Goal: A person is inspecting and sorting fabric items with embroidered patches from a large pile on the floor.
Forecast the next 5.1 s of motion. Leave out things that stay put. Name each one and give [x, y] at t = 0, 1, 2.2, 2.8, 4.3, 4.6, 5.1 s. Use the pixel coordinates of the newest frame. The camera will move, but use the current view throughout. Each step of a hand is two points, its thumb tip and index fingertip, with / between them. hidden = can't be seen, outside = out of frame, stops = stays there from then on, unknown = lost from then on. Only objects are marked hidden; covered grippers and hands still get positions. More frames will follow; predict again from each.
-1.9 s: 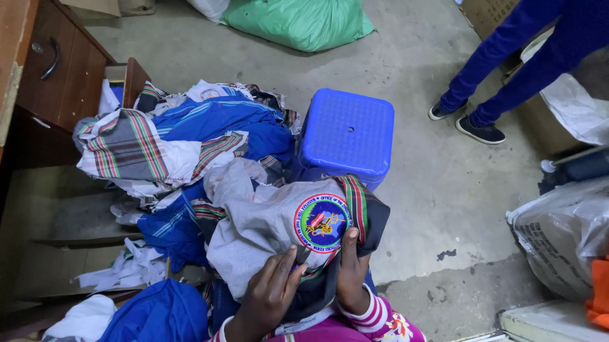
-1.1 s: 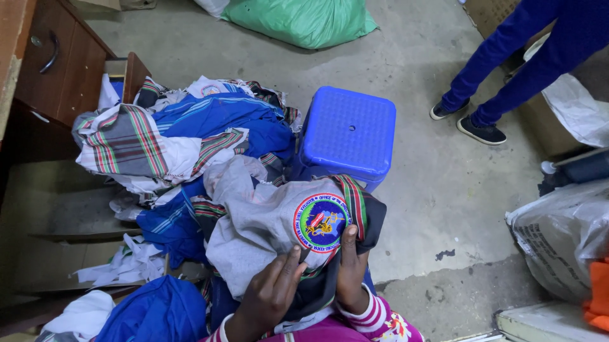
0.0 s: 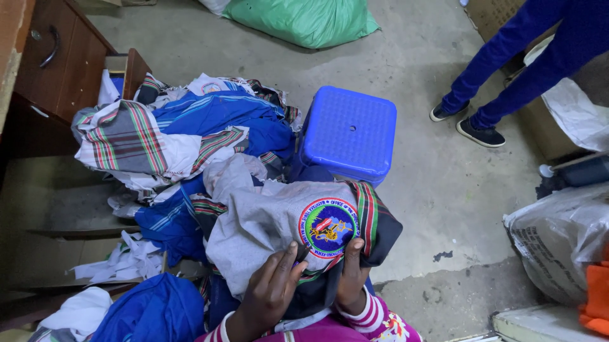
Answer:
grey striped cloth with round patch and dark border: [293, 235] [294, 234] [297, 235] [297, 240] [310, 265] [302, 263] [301, 263]
small thread snips: [301, 255] [307, 256] [298, 254] [295, 260] [308, 292] [299, 293] [298, 293]
left hand: [306, 264]/[294, 244] [310, 265]/[301, 246] [301, 258]/[296, 235] [297, 264]/[293, 240] [305, 295]/[310, 281] [299, 296]/[298, 274] [297, 295]/[299, 271]
right hand: [349, 245]/[370, 220] [358, 235]/[371, 211] [326, 269]/[327, 248] [331, 268]/[323, 257] [337, 290]/[338, 261] [331, 285]/[328, 257] [330, 287]/[330, 259]

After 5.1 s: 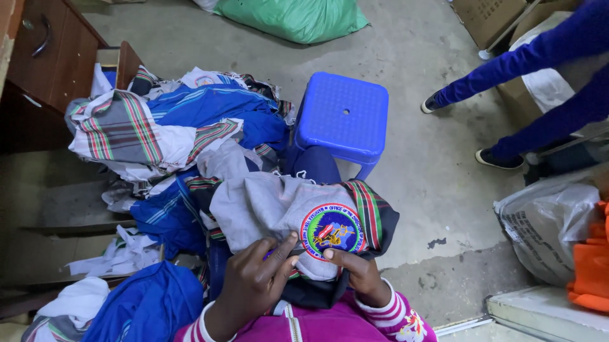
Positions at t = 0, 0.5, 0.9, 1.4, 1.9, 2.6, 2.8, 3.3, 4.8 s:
small thread snips: [296, 254] [296, 252] [297, 253] [297, 253] [295, 247] [293, 249] [290, 249] [289, 248] [283, 237]
left hand: [295, 257]/[296, 233] [295, 257]/[295, 234] [296, 258]/[295, 234] [297, 258]/[296, 234] [294, 251]/[292, 233] [293, 253]/[294, 238] [293, 250]/[290, 229] [288, 250]/[289, 229] [281, 242]/[285, 223]
right hand: [327, 251]/[326, 226] [329, 264]/[326, 252] [328, 262]/[326, 251] [329, 261]/[326, 252] [326, 262]/[325, 251] [323, 252]/[320, 226] [320, 262]/[318, 236] [325, 271]/[324, 265] [332, 254]/[320, 246]

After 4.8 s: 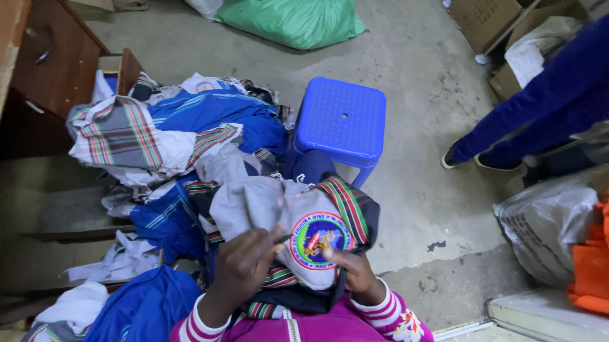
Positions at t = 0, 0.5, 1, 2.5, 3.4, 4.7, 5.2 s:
grey striped cloth with round patch and dark border: [290, 230] [285, 228] [285, 228] [302, 227] [295, 226] [284, 234] [333, 241]
small thread snips: [282, 239] hidden hidden [320, 252] [324, 251] hidden hidden
left hand: [280, 245]/[284, 226] [300, 308]/[332, 297] [283, 246]/[295, 226] [317, 260]/[319, 231] [320, 261]/[321, 235] [298, 293]/[327, 283] [288, 250]/[290, 255]
right hand: [331, 256]/[318, 249] [347, 223]/[328, 219] [342, 225]/[322, 221] [349, 214]/[330, 198] [338, 214]/[324, 198] [345, 210]/[322, 202] [398, 192]/[395, 194]

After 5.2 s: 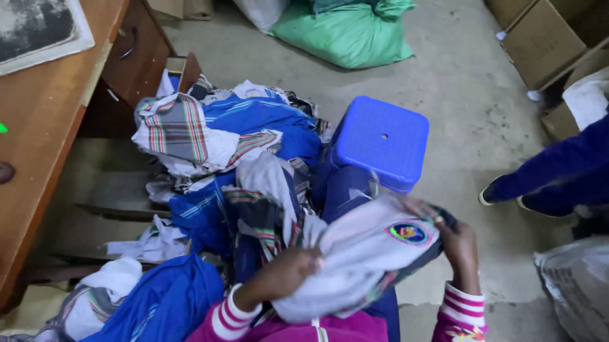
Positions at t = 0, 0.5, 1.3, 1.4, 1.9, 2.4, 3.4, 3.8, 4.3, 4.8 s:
grey striped cloth with round patch and dark border: [366, 255] [324, 240] [321, 201] stops
light grey fringed plaid cloth with round patch: [195, 136] [194, 131] [218, 130] [221, 147] [315, 178] [318, 202] [318, 220] [331, 232] [335, 234] [318, 218]
left hand: [319, 257]/[318, 263] [231, 161]/[234, 155] [277, 183]/[285, 183] [333, 223]/[349, 226] [281, 178]/[268, 161] [240, 162]/[241, 166] [340, 291]/[356, 284] [321, 221]/[320, 185] [321, 226]/[321, 204] [286, 259]/[291, 253]
right hand: [435, 218]/[431, 220] [329, 213]/[333, 182] [285, 180]/[286, 158] [282, 152]/[280, 137] [475, 160]/[451, 190] [396, 217]/[391, 206] [384, 199]/[339, 190] [391, 211]/[347, 207] [340, 195]/[362, 206] [383, 206]/[360, 195]

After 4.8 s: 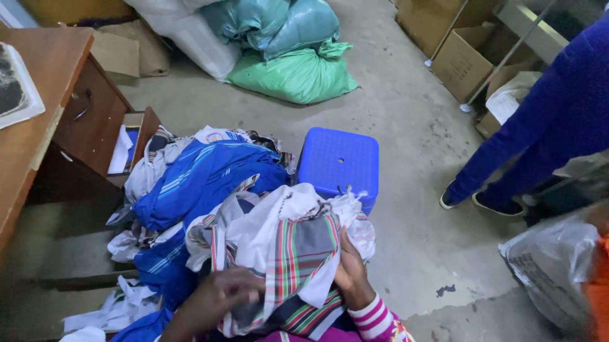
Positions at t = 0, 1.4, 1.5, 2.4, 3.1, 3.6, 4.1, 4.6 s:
light grey fringed plaid cloth with round patch: [281, 247] [282, 260] [280, 261] [287, 250] stops
small thread snips: hidden [230, 263] [229, 268] [204, 273] [302, 275] stops
left hand: [254, 292]/[261, 287] [255, 258]/[245, 264] [252, 259]/[233, 276] [229, 266]/[228, 245] [303, 287]/[300, 258] [303, 289]/[302, 262] stops
right hand: [343, 227]/[322, 220] [313, 257]/[313, 236] [332, 248]/[332, 243] [332, 217]/[322, 206] [314, 241]/[291, 231] [316, 239]/[293, 242] [315, 240]/[291, 239] [311, 238]/[289, 236]

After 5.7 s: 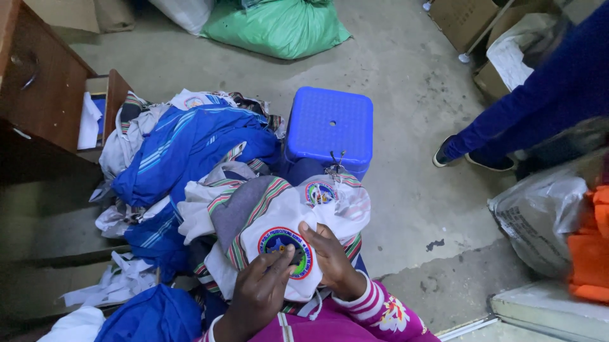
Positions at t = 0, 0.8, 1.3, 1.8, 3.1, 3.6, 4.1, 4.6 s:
right hand: [302, 223]/[278, 221] [299, 225]/[275, 221] [302, 223]/[275, 220] [302, 226]/[275, 221] [304, 215]/[280, 216] stops

